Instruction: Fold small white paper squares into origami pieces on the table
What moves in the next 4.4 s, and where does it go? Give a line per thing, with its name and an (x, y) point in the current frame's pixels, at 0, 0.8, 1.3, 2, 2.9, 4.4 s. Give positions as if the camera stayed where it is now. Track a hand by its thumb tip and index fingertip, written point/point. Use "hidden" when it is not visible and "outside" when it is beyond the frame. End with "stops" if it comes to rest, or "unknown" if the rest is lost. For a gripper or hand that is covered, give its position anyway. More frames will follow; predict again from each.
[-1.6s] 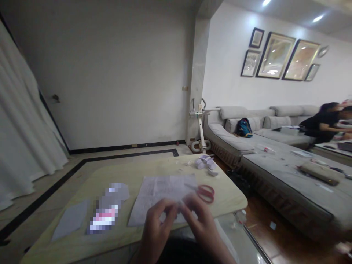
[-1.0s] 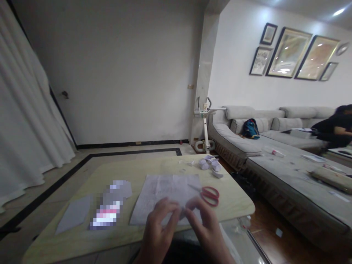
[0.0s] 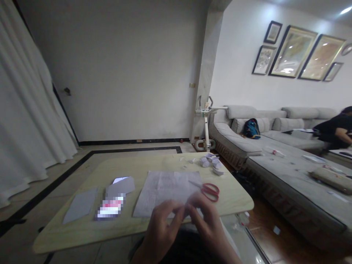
small folded white paper: (185, 208) (182, 206) (182, 205) (182, 206) (182, 206) (181, 201)
left hand: (183, 209)/(185, 215) (181, 204)/(182, 214) (180, 204)/(182, 213) (180, 205)/(181, 212) (179, 204)/(181, 215) (178, 197)/(181, 205)
right hand: (190, 206)/(191, 216) (186, 203)/(188, 211) (185, 203)/(186, 212) (185, 203)/(187, 211) (184, 205)/(187, 212) (185, 198)/(187, 205)

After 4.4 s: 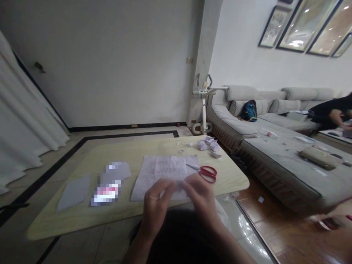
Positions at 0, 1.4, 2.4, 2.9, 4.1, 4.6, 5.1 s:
small folded white paper: (179, 186) (178, 190) (177, 193) (180, 197) (176, 197) stops
left hand: (176, 183)/(179, 190) (177, 193)/(176, 187) (179, 193)/(179, 197) (178, 192)/(178, 200) (173, 191)/(170, 203) (173, 191)/(172, 203) (178, 196)/(177, 202)
right hand: (183, 183)/(185, 190) (188, 190)/(189, 197) (182, 193)/(183, 197) (182, 192)/(183, 199) (180, 194)/(184, 205) (183, 192)/(187, 204) (180, 195)/(181, 205)

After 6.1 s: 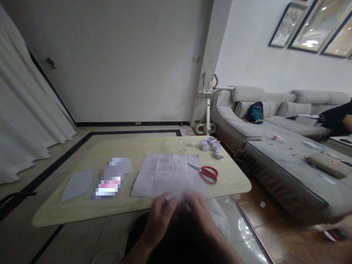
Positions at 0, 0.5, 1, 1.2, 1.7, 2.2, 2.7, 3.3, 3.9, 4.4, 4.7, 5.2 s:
small folded white paper: (177, 197) (178, 200) (179, 204) (177, 202) (179, 199) (182, 198) (183, 196) (183, 192) (182, 195) (177, 192) stops
left hand: (176, 195)/(175, 197) (174, 198)/(174, 201) (171, 200)/(172, 202) (175, 199)/(174, 212) (175, 196)/(173, 211) (181, 204)/(184, 193) (184, 202)/(185, 198) (180, 196)/(184, 193) (178, 193)/(180, 194) (177, 194)/(180, 191) (178, 194)/(182, 194) (178, 194)/(181, 198)
right hand: (184, 193)/(187, 207) (181, 201)/(185, 210) (181, 206)/(182, 206) (180, 202)/(186, 215) (184, 192)/(187, 212) (186, 193)/(193, 210) (181, 198)/(188, 205) (182, 195)/(187, 202) (185, 194)/(185, 195) (180, 197)/(180, 196) stops

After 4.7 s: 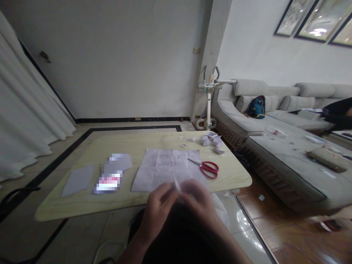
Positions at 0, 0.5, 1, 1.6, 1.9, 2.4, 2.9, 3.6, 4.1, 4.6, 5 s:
small folded white paper: (177, 186) (177, 186) (178, 185) (179, 187) (180, 188) (184, 190) (187, 193) (185, 197) (184, 200) (185, 201) (188, 198)
left hand: (178, 189)/(182, 189) (178, 189)/(181, 193) (178, 189)/(181, 194) (178, 190)/(182, 187) (177, 191)/(185, 188) (176, 192)/(182, 192) (180, 196)/(186, 194) (184, 202)/(184, 201) (181, 203)/(184, 199) (181, 206)/(185, 200) (184, 203)/(187, 197)
right hand: (181, 194)/(181, 191) (180, 193)/(180, 190) (179, 192)/(181, 190) (183, 193)/(181, 188) (183, 190)/(182, 190) (182, 192)/(184, 192) (183, 195)/(183, 194) (181, 202)/(183, 196) (182, 200)/(182, 192) (183, 199)/(183, 194) (183, 197)/(184, 193)

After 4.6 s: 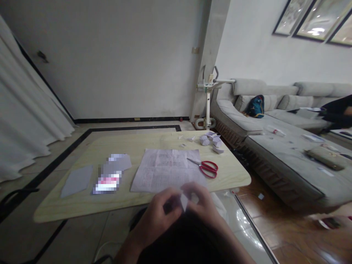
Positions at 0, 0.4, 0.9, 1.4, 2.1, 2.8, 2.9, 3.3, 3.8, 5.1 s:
small folded white paper: (184, 201) (187, 198) (189, 204) (186, 211) (185, 210) (184, 210) (184, 210) (175, 203) (177, 199) (181, 192)
left hand: (180, 205)/(184, 200) (183, 203)/(186, 197) (180, 204)/(186, 204) (182, 213)/(187, 213) (183, 210)/(184, 216) (183, 210)/(185, 213) (184, 210)/(185, 214) (175, 200)/(175, 206) (175, 194)/(173, 204) (176, 192)/(179, 191)
right hand: (182, 199)/(182, 194) (182, 197)/(183, 192) (183, 204)/(183, 197) (183, 214)/(181, 201) (182, 213)/(180, 203) (181, 214)/(180, 203) (181, 214)/(180, 204) (188, 208)/(183, 206) (186, 204)/(183, 202) (182, 193)/(182, 200)

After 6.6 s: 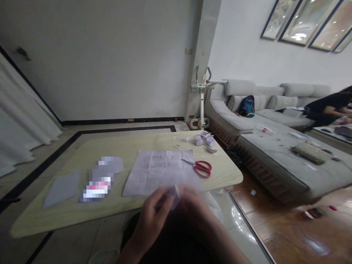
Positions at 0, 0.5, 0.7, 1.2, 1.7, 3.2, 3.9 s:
small folded white paper: (175, 197) (167, 190) (165, 189) (163, 184) (171, 186) (175, 191) (175, 194)
left hand: (173, 195)/(177, 191) (167, 188)/(166, 184) (168, 187)/(165, 183) (161, 183)/(162, 183) (170, 184)/(171, 185) (175, 190)/(176, 188) (174, 190)/(178, 188)
right hand: (177, 192)/(178, 197) (206, 154)/(206, 152) (210, 151)/(210, 147) (208, 151)/(209, 148) (173, 181)/(171, 177) (175, 187)/(170, 188) (177, 187)/(176, 183)

